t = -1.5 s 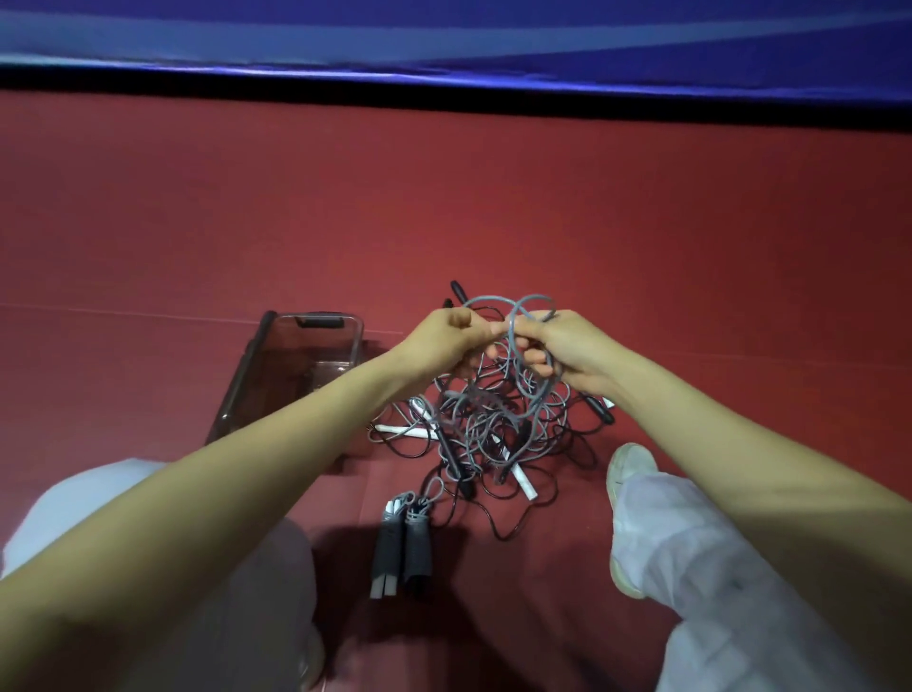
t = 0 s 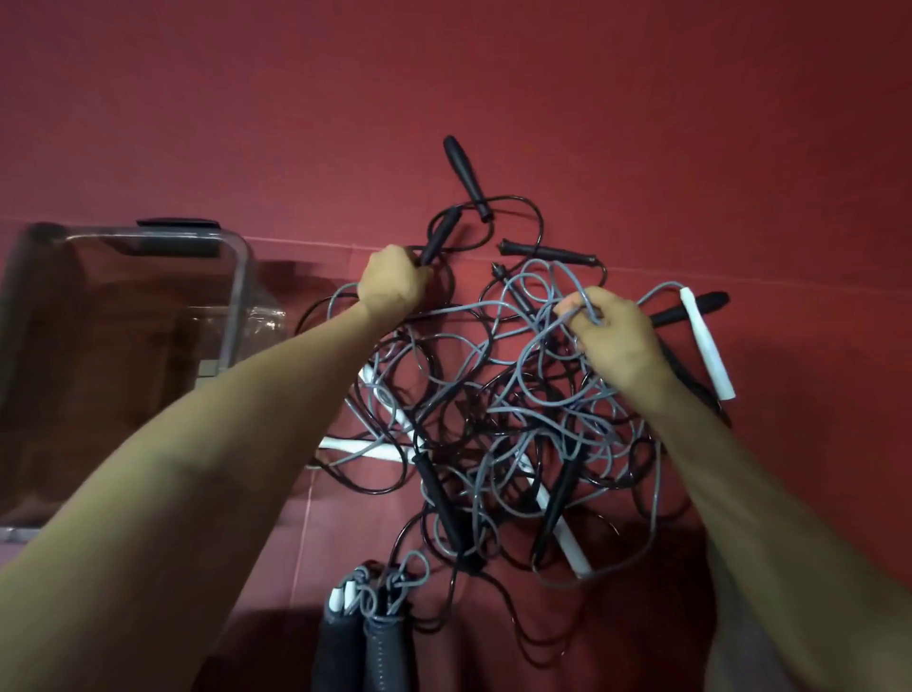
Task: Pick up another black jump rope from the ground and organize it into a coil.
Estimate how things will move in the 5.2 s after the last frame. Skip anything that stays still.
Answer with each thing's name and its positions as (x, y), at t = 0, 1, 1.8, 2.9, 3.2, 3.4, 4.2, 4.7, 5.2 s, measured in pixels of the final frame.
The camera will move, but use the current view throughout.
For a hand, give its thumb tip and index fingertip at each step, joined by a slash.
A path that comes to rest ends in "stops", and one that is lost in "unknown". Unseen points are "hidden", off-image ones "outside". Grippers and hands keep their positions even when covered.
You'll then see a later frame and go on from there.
jump rope with black handles and gray cord: (520, 335) hidden hidden hidden outside outside hidden hidden hidden

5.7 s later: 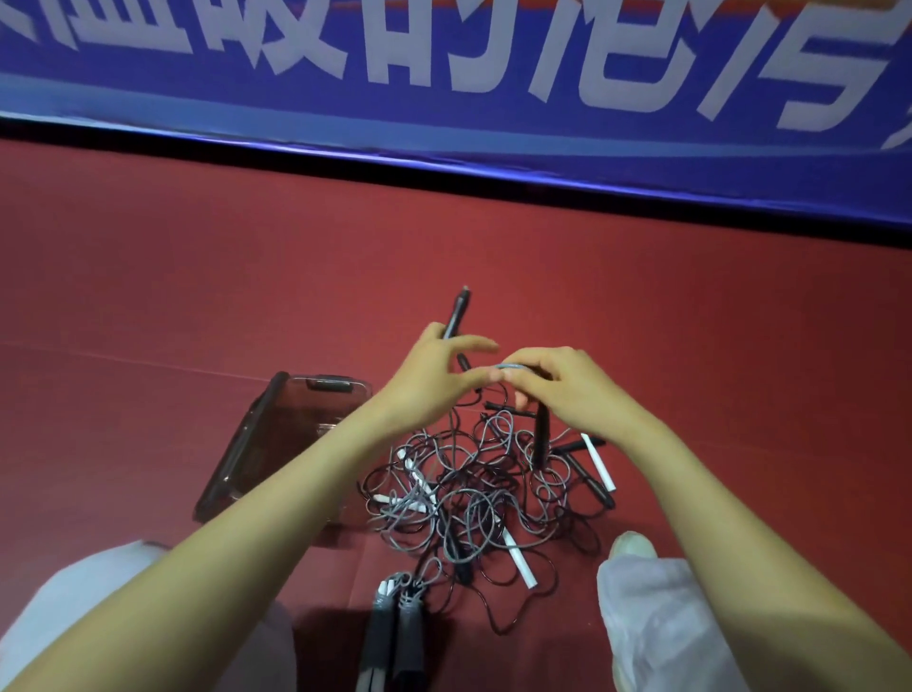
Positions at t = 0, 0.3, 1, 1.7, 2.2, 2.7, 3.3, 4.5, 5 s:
jump rope with black handles and gray cord: (492, 382) (491, 377) (491, 365) (492, 373) (503, 372) (504, 367) (551, 310) (483, 360) (497, 379)
left hand: (503, 369)/(500, 345) (491, 339)/(496, 346) (479, 353)/(482, 329) (460, 305)/(451, 301) (469, 310)/(460, 325) (459, 307)/(462, 314) (494, 331)/(504, 354) (443, 303)/(437, 298) (428, 333)/(406, 308)
right hand: (500, 369)/(493, 385) (496, 368)/(497, 360) (503, 348)/(497, 350) (485, 375)/(476, 348) (472, 399)/(484, 344) (488, 371)/(492, 322) (534, 299)/(528, 314) (451, 389)/(467, 369) (484, 411)/(492, 379)

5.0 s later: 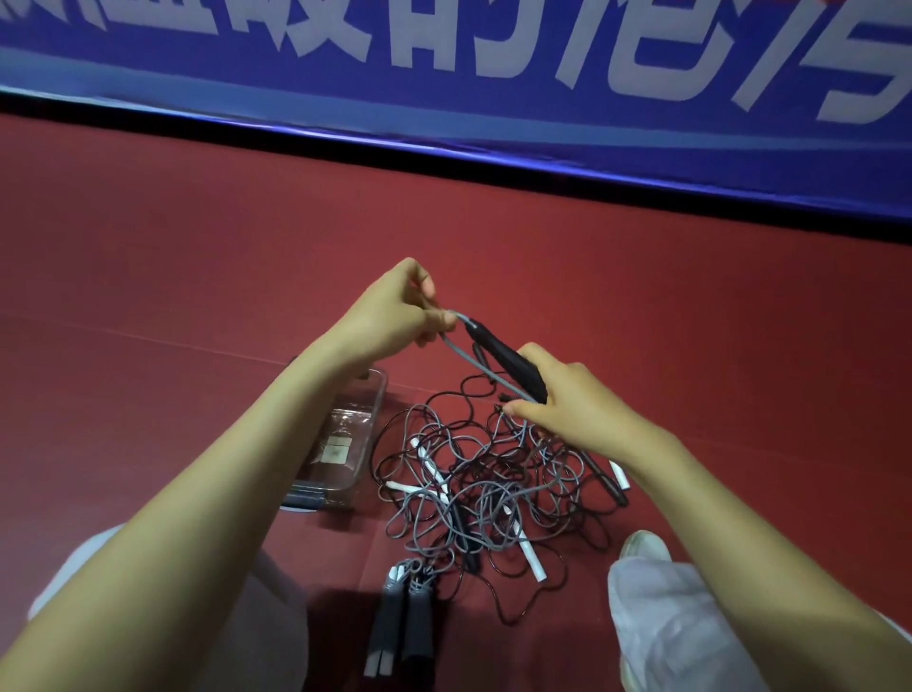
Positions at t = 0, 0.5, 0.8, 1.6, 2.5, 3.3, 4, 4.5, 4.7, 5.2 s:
jump rope with black handles and gray cord: (516, 371) (527, 342) (520, 350) (486, 332) (587, 273) (499, 464) (526, 310) (514, 309) (525, 291) (485, 461)
left hand: (447, 322)/(427, 297) (513, 324)/(518, 334) (503, 326)/(495, 322) (485, 305)/(491, 309) (507, 361)/(506, 398) (493, 434)/(488, 431) (540, 364)/(540, 396) (523, 366)/(515, 362) (506, 363)/(509, 369) (497, 434)/(491, 426)
right hand: (501, 403)/(511, 371) (495, 371)/(492, 344) (484, 379)/(481, 337) (467, 381)/(486, 388) (558, 305)/(549, 321) (521, 478)/(524, 453) (535, 358)/(539, 322) (525, 327)/(525, 346) (545, 306)/(541, 327) (484, 486)/(506, 450)

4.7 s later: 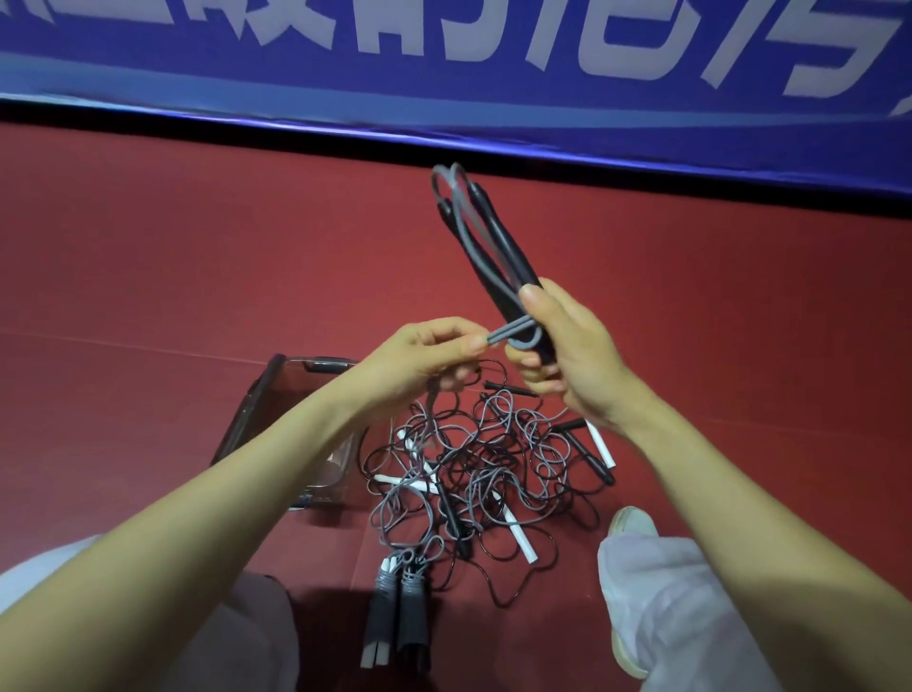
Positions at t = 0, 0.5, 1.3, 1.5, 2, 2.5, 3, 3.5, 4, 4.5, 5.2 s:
jump rope with black handles and gray cord: (499, 274) (468, 447) (504, 317) (501, 306) (488, 307) (515, 290) (461, 343) (514, 324) (515, 306) (488, 318) (530, 303)
left hand: (483, 348)/(487, 353) (478, 420)/(471, 412) (491, 322)/(490, 322) (490, 353)/(479, 356) (511, 351)/(473, 402) (453, 371)/(440, 355) (454, 371)/(455, 358) (490, 338)/(503, 369) (479, 320)/(474, 344) (487, 348)/(499, 345) (469, 339)/(494, 360)
right hand: (519, 288)/(515, 309) (468, 472)/(490, 435) (511, 337)/(540, 317) (501, 335)/(518, 325) (504, 308)/(506, 347) (542, 283)/(500, 304) (491, 341)/(466, 377) (511, 343)/(538, 316) (510, 327)/(539, 298) (511, 317)/(488, 344) (549, 286)/(504, 330)

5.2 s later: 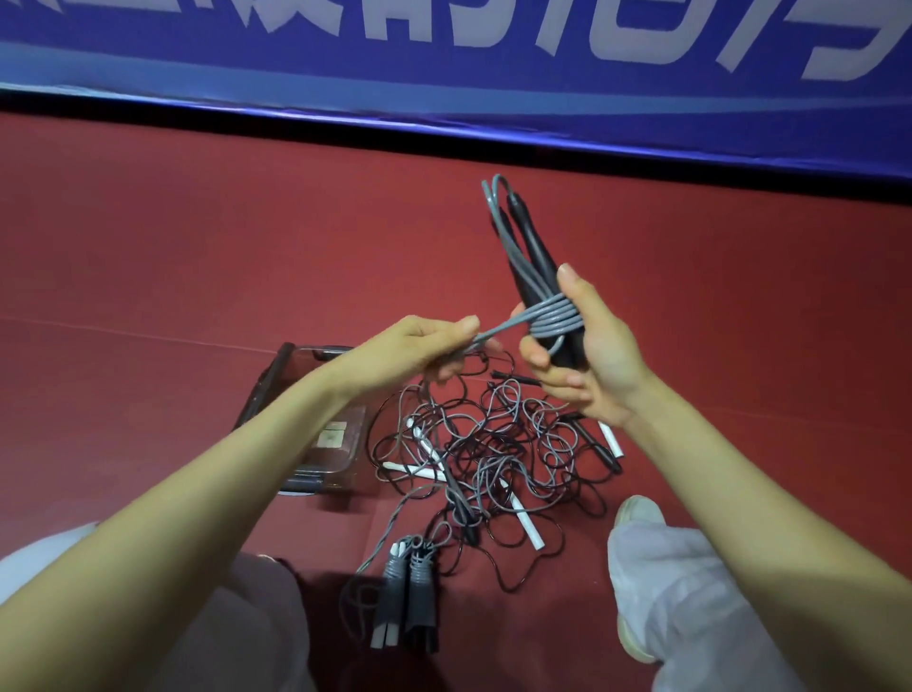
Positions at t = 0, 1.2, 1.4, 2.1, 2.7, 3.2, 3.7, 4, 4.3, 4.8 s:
jump rope with black handles and gray cord: (540, 288) (527, 316) (527, 311) (498, 310) (524, 295) (508, 277) (504, 284) (475, 395) (522, 348) (525, 296)
left hand: (478, 325)/(503, 346) (497, 321)/(486, 342) (499, 326)/(488, 335) (486, 344)/(489, 348) (456, 304)/(463, 324) (441, 316)/(468, 314) (464, 314)/(462, 318) (453, 367)/(448, 361) (491, 358)/(490, 365) (495, 348)/(499, 356)
right hand: (559, 271)/(513, 316) (519, 332)/(540, 282) (517, 328)/(547, 294) (477, 342)/(500, 324) (540, 280)/(532, 308) (507, 281)/(514, 281) (525, 265)/(470, 291) (478, 378)/(468, 407) (502, 355)/(520, 325) (515, 318)/(537, 273)

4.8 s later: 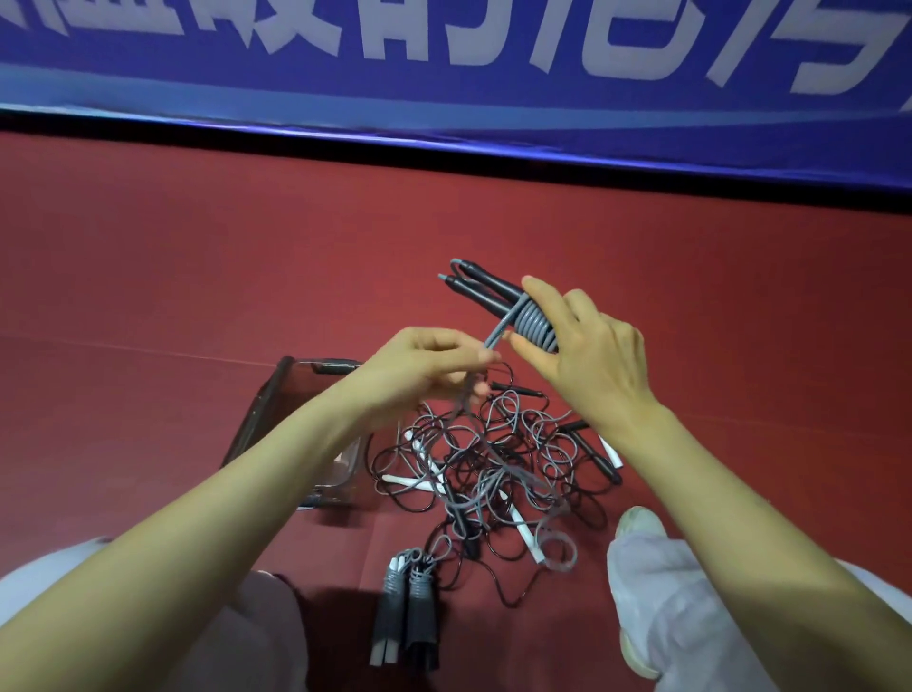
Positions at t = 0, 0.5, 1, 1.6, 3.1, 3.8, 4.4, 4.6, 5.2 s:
jump rope with black handles and gray cord: (519, 310) (511, 308) (490, 312) (500, 332) (532, 312) (524, 304) (500, 393) (505, 345) (549, 311)
left hand: (489, 361)/(493, 369) (472, 346)/(479, 353) (476, 317)/(479, 329) (492, 350)/(496, 340) (489, 406)/(503, 405) (457, 349)/(465, 346) (484, 381)/(476, 376) (497, 372)/(478, 366) (469, 372)/(468, 372)
right hand: (509, 331)/(531, 287) (495, 328)/(521, 283) (511, 301)/(480, 320) (507, 298)/(488, 353) (531, 275)/(524, 339) (529, 262)/(498, 327) (484, 405)/(489, 382) (495, 355)/(500, 305) (528, 319)/(547, 301)

